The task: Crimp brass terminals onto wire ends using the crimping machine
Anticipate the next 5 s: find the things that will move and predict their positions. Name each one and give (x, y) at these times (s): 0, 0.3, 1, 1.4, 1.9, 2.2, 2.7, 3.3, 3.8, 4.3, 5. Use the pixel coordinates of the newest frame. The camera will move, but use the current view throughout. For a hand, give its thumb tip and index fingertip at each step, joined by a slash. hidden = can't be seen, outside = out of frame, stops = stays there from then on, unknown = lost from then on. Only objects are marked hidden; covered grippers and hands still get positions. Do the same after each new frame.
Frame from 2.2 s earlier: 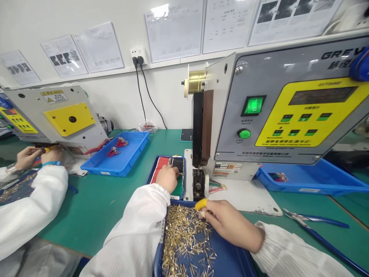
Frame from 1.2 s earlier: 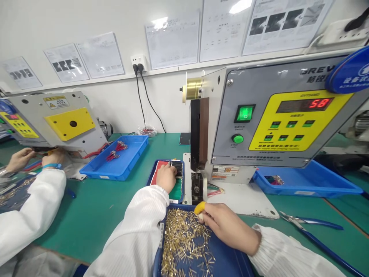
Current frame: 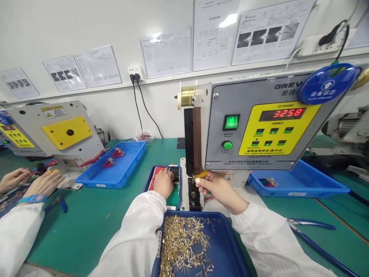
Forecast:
bunch of short colored wires: (175, 183) (176, 182) (179, 181) (188, 177) stops
left hand: (172, 176)/(173, 179) (173, 177)/(174, 180) (177, 174)/(179, 176) (182, 177)/(187, 177) (182, 178)/(187, 177) (182, 178)/(188, 177) (184, 178)/(188, 177) stops

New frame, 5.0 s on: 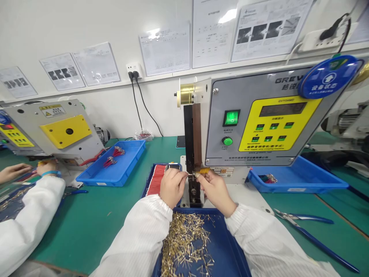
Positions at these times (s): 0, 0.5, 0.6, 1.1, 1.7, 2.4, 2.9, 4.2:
brass terminal: (194, 175) (194, 175) (195, 176) (195, 175) (195, 174) (196, 173) (196, 173) (202, 176)
left hand: (185, 176)/(188, 175) (176, 171)/(180, 168) (177, 171)/(181, 169) (182, 174)/(185, 173) stops
right hand: (196, 173)/(198, 177) (197, 172)/(199, 177) (197, 172)/(199, 179) (196, 172)/(200, 178) (197, 173)/(201, 178) (198, 172)/(200, 177) (199, 171)/(202, 177) (206, 175)/(207, 178)

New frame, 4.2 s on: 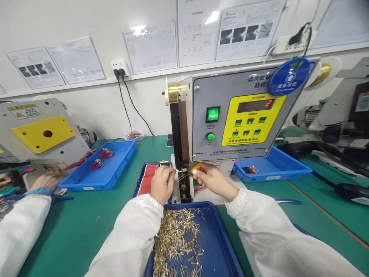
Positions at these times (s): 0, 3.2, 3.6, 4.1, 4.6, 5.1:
right hand: (194, 171)/(196, 174) (190, 214)/(195, 219) (190, 214)/(190, 218) (187, 217)/(200, 222) stops

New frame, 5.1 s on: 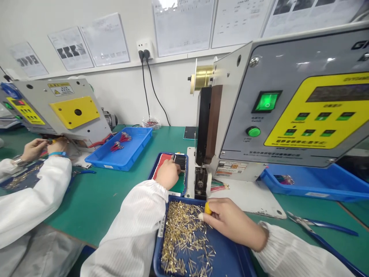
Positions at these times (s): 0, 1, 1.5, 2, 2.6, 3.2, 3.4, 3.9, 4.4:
bunch of short colored wires: (181, 172) (182, 171) (181, 170) (187, 168) (197, 164) stops
left hand: (177, 170)/(179, 173) (178, 163)/(179, 167) (177, 162)/(179, 165) (187, 162)/(189, 163) (190, 163)/(194, 164) stops
right hand: (202, 211)/(216, 220) (202, 211)/(217, 219) (202, 210)/(218, 218) (204, 198)/(203, 194) (206, 166)/(207, 170) stops

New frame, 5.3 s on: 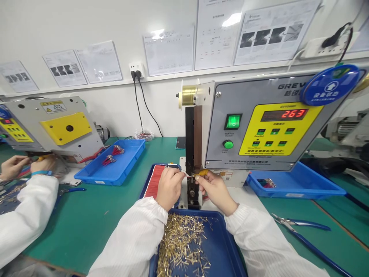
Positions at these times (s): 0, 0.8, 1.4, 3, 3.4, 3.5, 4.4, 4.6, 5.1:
left hand: (180, 176)/(186, 176) (183, 177)/(186, 176) (184, 176)/(185, 174) (156, 171)/(157, 174) (155, 171)/(156, 171) (157, 170)/(158, 171) (173, 178)/(172, 181) stops
right hand: (195, 175)/(198, 178) (196, 177)/(199, 182) (212, 177)/(211, 180) (194, 228)/(197, 222) (195, 221)/(197, 217) (195, 219)/(198, 215) (195, 221)/(197, 218) (194, 222)/(196, 217) (193, 218)/(195, 211)

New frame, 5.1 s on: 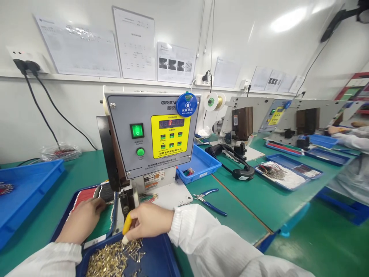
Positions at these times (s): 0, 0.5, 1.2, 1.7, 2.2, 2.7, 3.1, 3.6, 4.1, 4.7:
bunch of short colored wires: (109, 203) (109, 202) (109, 201) (110, 201) (108, 202) (115, 192) stops
right hand: (124, 244)/(127, 233) (125, 198)/(127, 198) (128, 189)/(130, 191) (128, 189)/(130, 190) (128, 188)/(131, 190) (128, 188)/(132, 190) (128, 190)/(131, 191) (127, 190)/(131, 193) stops

